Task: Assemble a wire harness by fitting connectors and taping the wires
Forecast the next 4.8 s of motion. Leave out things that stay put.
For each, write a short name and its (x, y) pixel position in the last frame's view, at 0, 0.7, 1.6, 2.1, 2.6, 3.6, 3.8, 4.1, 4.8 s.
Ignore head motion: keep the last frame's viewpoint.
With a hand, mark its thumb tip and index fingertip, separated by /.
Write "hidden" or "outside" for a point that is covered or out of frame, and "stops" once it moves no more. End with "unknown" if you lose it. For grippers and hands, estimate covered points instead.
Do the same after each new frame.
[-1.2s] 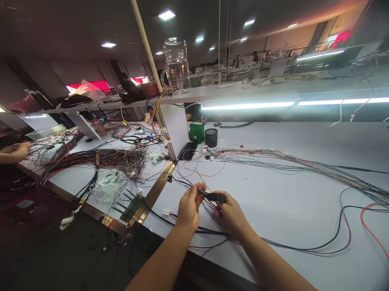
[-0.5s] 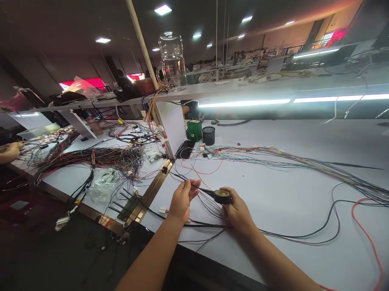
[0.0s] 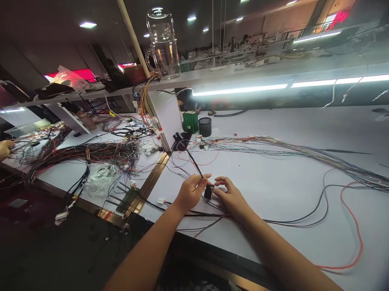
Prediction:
black tape roll: (208, 192) (216, 190) (216, 190) (216, 191) (210, 199) (219, 188) (218, 188) (224, 186) (239, 181)
partly taped multicolored wire harness: (213, 202) (221, 205) (228, 213) (206, 210) (208, 210) (217, 207) (216, 209) (220, 212) (203, 214)
left hand: (207, 180)/(212, 178) (206, 179)/(212, 178) (202, 172)/(208, 171) (207, 185)/(210, 178) (200, 209)/(203, 199) (206, 181)/(205, 180) (209, 185)/(208, 186) (210, 187)/(208, 188) (209, 186)/(205, 189)
right hand: (216, 190)/(216, 182) (219, 192)/(218, 184) (213, 219)/(210, 220) (219, 220)/(217, 224) (217, 219)/(209, 218) (221, 194)/(215, 184) (219, 192)/(214, 181) (213, 192)/(207, 187) (209, 210)/(200, 214)

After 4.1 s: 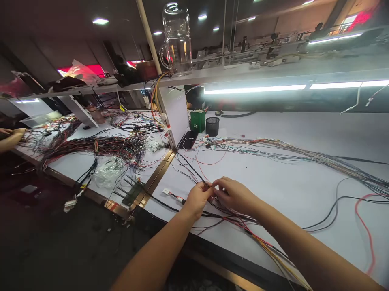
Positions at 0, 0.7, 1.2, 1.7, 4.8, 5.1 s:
black tape roll: (230, 186) (246, 183) (259, 180) stops
partly taped multicolored wire harness: (226, 212) (210, 211) (217, 213) (230, 215) stops
left hand: (217, 186)/(214, 187) (216, 185)/(211, 188) (202, 200)/(192, 211) (215, 209)/(215, 211) (142, 206)/(144, 198) outside/(214, 283)
right hand: (220, 191)/(214, 186) (215, 209)/(207, 212) (226, 213)/(219, 207) (239, 222)/(238, 207) (220, 227)/(215, 208) (234, 265)/(227, 258)

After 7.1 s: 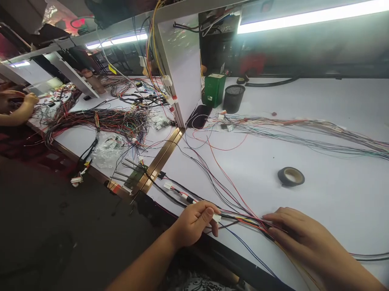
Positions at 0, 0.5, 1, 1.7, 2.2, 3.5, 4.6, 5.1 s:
partly taped multicolored wire harness: (249, 219) (258, 222) (252, 226) (252, 226) (239, 221) (229, 220) (239, 220) (239, 220)
dark blue wires with white connector: (240, 239) (226, 240) (221, 239) (230, 247) (230, 250) (228, 249) (238, 252) (216, 234)
left hand: (212, 210)/(219, 215) (222, 224)/(221, 226) (219, 238)/(224, 237) (229, 235)/(229, 233) (224, 231)/(227, 233) (224, 231)/(225, 232) (217, 222)/(223, 224) (199, 198)/(206, 213)
right hand: (272, 228)/(263, 221) (279, 231)/(270, 234) (286, 223)/(279, 218) (253, 245)/(241, 240) (252, 215)/(248, 219) (228, 206)/(229, 209) (249, 171)/(251, 159) (227, 216)/(224, 220)

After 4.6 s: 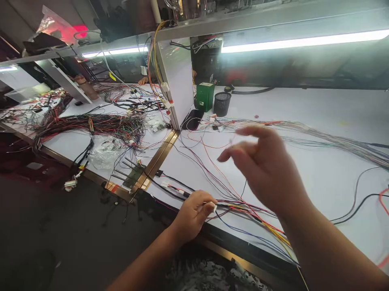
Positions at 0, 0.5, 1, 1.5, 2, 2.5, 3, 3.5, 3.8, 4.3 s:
dark blue wires with white connector: (231, 226) (214, 213) (211, 206) (207, 196) (208, 201) (198, 190) (202, 183) (203, 182) (209, 183) (201, 158)
left hand: (213, 204)/(218, 206) (196, 185)/(203, 198) (200, 187)/(205, 198) (198, 191)/(204, 201) (197, 193)/(205, 204) (191, 181)/(193, 179) (171, 163)/(173, 160) (172, 164)/(175, 163) (172, 166)/(174, 164) unknown
right hand: (233, 150)/(234, 140) (221, 195)/(219, 200) (216, 202)/(219, 210) (210, 199)/(207, 203) (211, 201)/(208, 210) (197, 203)/(191, 186) (238, 203)/(225, 196) (241, 200)/(233, 196) (256, 207)/(241, 200) (290, 163)/(287, 149)

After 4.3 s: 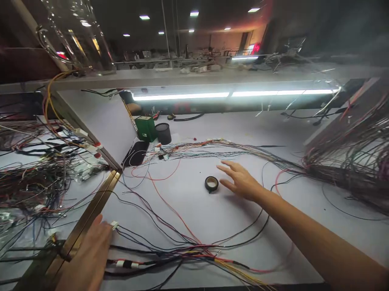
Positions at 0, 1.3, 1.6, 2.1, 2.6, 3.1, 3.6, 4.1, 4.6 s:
thin light blue wires with connector: hidden hidden hidden hidden hidden (209, 157) (205, 151) (200, 162) (198, 155)
right hand: (221, 182)/(216, 169) (221, 181)/(215, 171) (222, 193)/(216, 181) (232, 178)/(226, 174) (210, 162)/(207, 162) (210, 157)/(207, 159) (207, 154)/(206, 154) (204, 166)/(200, 164) (200, 157)/(198, 158)

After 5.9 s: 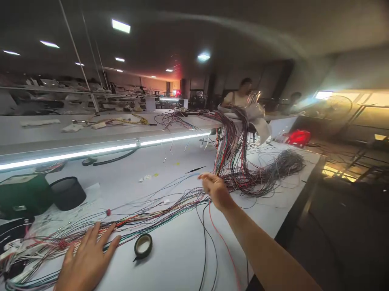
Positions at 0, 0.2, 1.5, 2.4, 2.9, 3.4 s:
thin light blue wires with connector: (182, 179) (203, 176) outside outside outside outside
right hand: (203, 176)/(198, 181) (237, 164)/(228, 169) outside outside outside (149, 213)/(150, 216)

